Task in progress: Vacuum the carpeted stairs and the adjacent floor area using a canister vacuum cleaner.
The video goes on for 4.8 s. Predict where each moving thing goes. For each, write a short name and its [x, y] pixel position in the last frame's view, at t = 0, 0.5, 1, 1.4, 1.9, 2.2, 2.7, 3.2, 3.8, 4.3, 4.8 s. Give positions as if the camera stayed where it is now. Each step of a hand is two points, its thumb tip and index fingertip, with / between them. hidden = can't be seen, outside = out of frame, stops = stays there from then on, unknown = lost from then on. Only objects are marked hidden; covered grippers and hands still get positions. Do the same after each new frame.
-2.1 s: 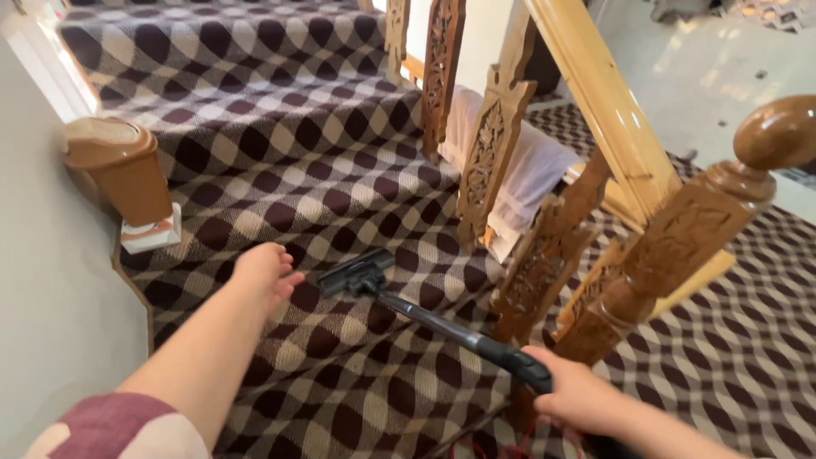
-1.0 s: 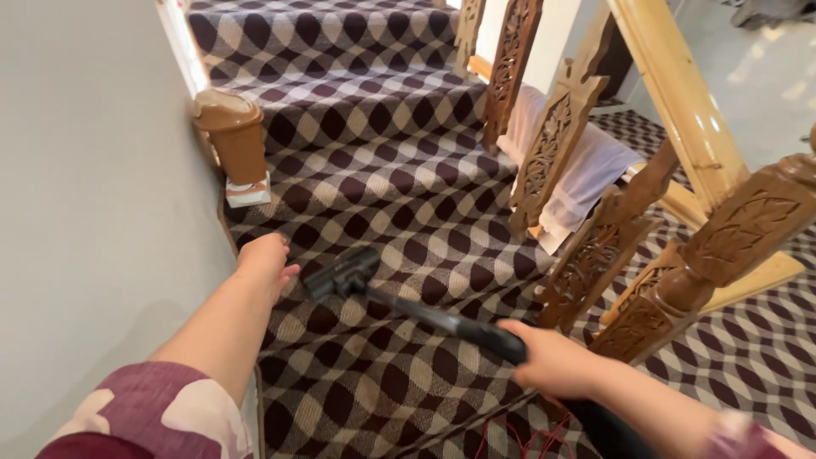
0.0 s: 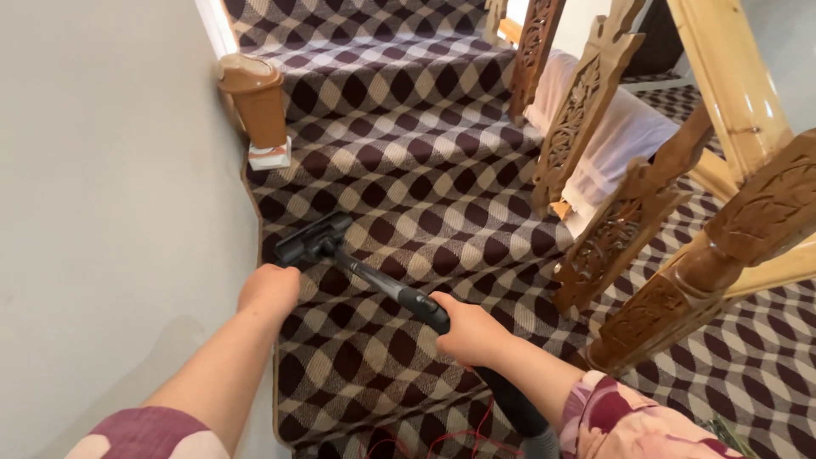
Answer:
vacuum wand with black floor head and hose: [380, 280] [501, 337] [539, 401] [464, 390] [453, 416] [394, 409] [531, 423] [491, 379] [478, 425] [449, 422] [425, 415]
left hand: [289, 273]/[286, 279] [351, 291]/[348, 299] [391, 299]/[384, 304] [339, 317]/[341, 326] [352, 314]/[350, 320] [351, 317]/[354, 320] [381, 306]/[380, 306] [401, 307]/[403, 308] [370, 282]/[373, 292] [393, 313]/[395, 312] [384, 353]/[388, 356]
right hand: [446, 351]/[427, 305] [606, 388]/[587, 345] outside/[618, 415] [537, 450]/[520, 400] outside/[510, 429] [433, 458]/[440, 420] outside [518, 439]/[541, 430] outside outside outside/[459, 453]

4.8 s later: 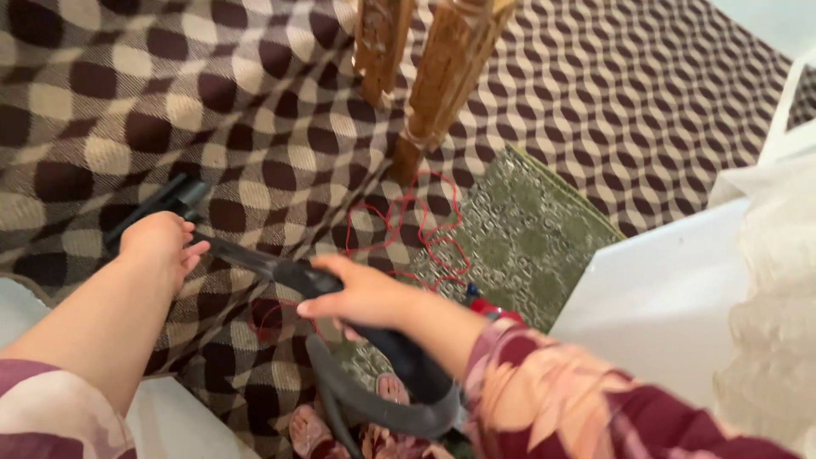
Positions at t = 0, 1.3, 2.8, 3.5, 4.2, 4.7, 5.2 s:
vacuum wand with black floor head and hose: [255, 261] [386, 207] [376, 134] [440, 151] [380, 142] [477, 200] [615, 210]
left hand: [184, 231]/[192, 231] [416, 210]/[414, 214] [155, 91]/[175, 105] [204, 137]/[207, 139] [204, 100]/[222, 112] [327, 79]/[337, 89] [454, 86]/[456, 99]
right hand: [310, 310]/[314, 275] [470, 251]/[470, 220] [411, 143]/[419, 130] [494, 164]/[489, 139] [426, 174]/[435, 146] [561, 222]/[564, 213] [656, 267]/[668, 253]

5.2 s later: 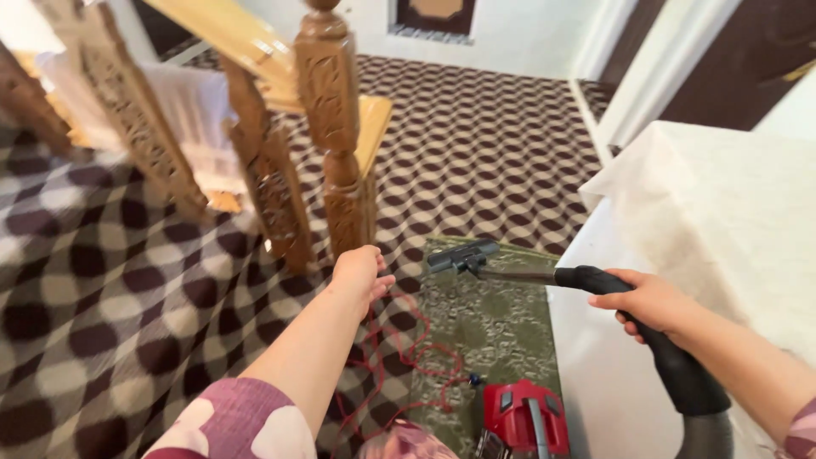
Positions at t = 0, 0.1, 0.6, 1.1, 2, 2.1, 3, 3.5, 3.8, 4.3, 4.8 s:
vacuum wand with black floor head and hose: [538, 275] [551, 264] [556, 198] [556, 159] [525, 88] [523, 83] [519, 9] [525, 44] [532, 93] [533, 91] [539, 74]
left hand: [376, 253]/[382, 258] [393, 236]/[399, 243] [476, 152]/[476, 158] [502, 87]/[498, 93] [496, 58]/[499, 63] [500, 55]/[503, 61] [481, 9]/[484, 14] [496, 34]/[497, 38] [524, 88]/[519, 97] [538, 95]/[530, 101] [544, 87]/[534, 92]
right hand: [591, 303]/[591, 285] [600, 291]/[600, 276] [588, 225]/[592, 219] [583, 169]/[593, 171] [540, 96]/[552, 103] [539, 90]/[550, 96] [527, 12]/[533, 16] [530, 47]/[540, 52] [541, 97]/[550, 103] [531, 94]/[539, 105] [540, 65]/[549, 71]

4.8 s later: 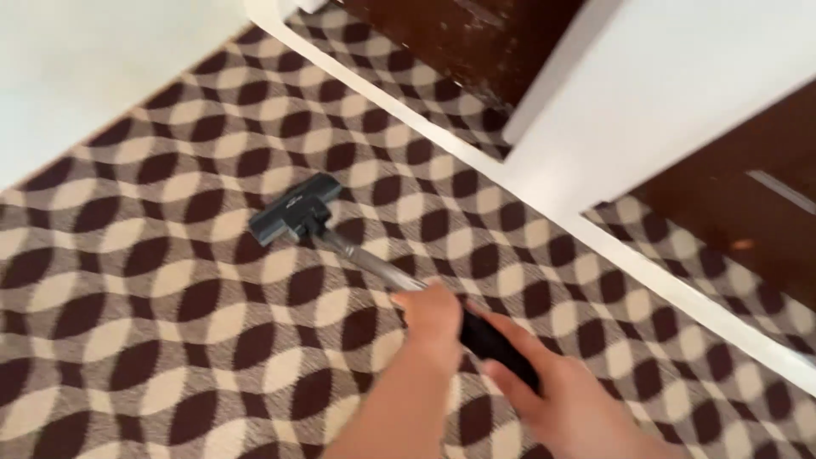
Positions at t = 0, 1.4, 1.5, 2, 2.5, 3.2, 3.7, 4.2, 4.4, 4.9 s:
vacuum wand with black floor head and hose: [395, 277] [344, 153] [317, 139] [239, 62] [330, 77] [274, 26] [300, 59] [473, 150] [463, 140] [251, 61]
left hand: [433, 284]/[398, 295] [376, 169]/[354, 186] [351, 166]/[318, 183] [263, 101]/[258, 119] [363, 100]/[369, 128] [302, 51]/[306, 68] [329, 85]/[333, 98] [520, 147]/[480, 161] [508, 136]/[480, 156] [272, 81]/[273, 94]
right hand: [483, 364]/[489, 313] [433, 187]/[444, 171] [400, 179]/[412, 168] [276, 68]/[296, 74] [403, 82]/[412, 86] [315, 27]/[338, 43] [355, 76]/[372, 88] [643, 186]/[621, 168] [632, 157]/[608, 146] [330, 90]/[337, 80]

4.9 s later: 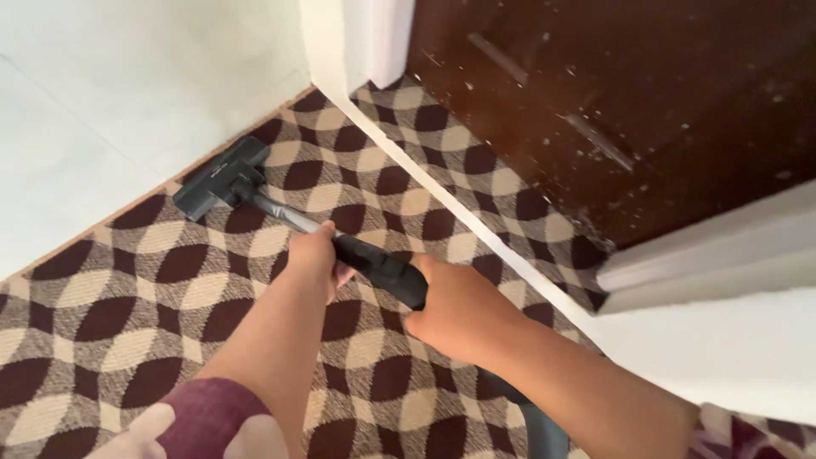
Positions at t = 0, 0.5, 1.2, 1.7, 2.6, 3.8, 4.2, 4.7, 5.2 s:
vacuum wand with black floor head and hose: [306, 226] [318, 248] [427, 414] [144, 371] [256, 456] outside outside [112, 413] outside
left hand: [327, 223]/[326, 235] [353, 238]/[335, 253] [467, 373]/[436, 388] [206, 330]/[211, 336] [316, 393]/[311, 403] outside outside [173, 356]/[162, 400] outside
right hand: [410, 323]/[419, 290] [459, 343]/[460, 306] outside outside/[288, 427] outside outside outside [307, 380]/[291, 340] outside

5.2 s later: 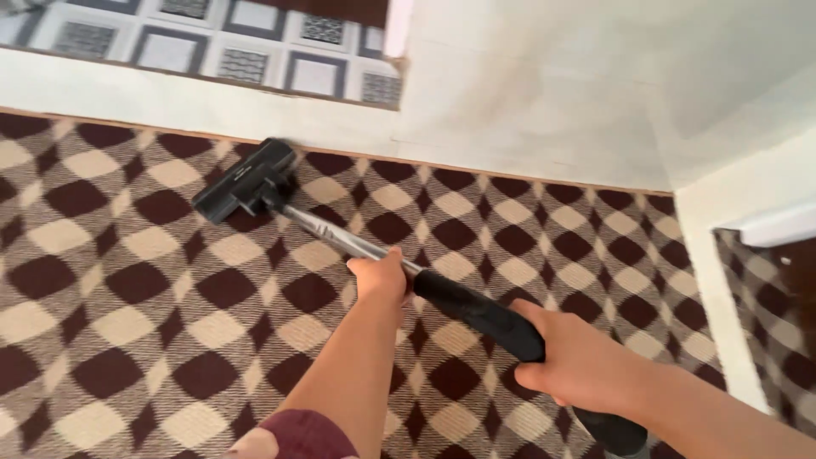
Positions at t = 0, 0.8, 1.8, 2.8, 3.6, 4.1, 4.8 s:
vacuum wand with black floor head and hose: [367, 251] [329, 381] outside [122, 421] outside outside outside
left hand: [396, 249]/[360, 258] [363, 357]/[337, 358] outside [196, 391]/[181, 380] outside outside outside
right hand: [513, 376]/[501, 330] outside/[497, 450] outside outside/[284, 379] outside outside outside

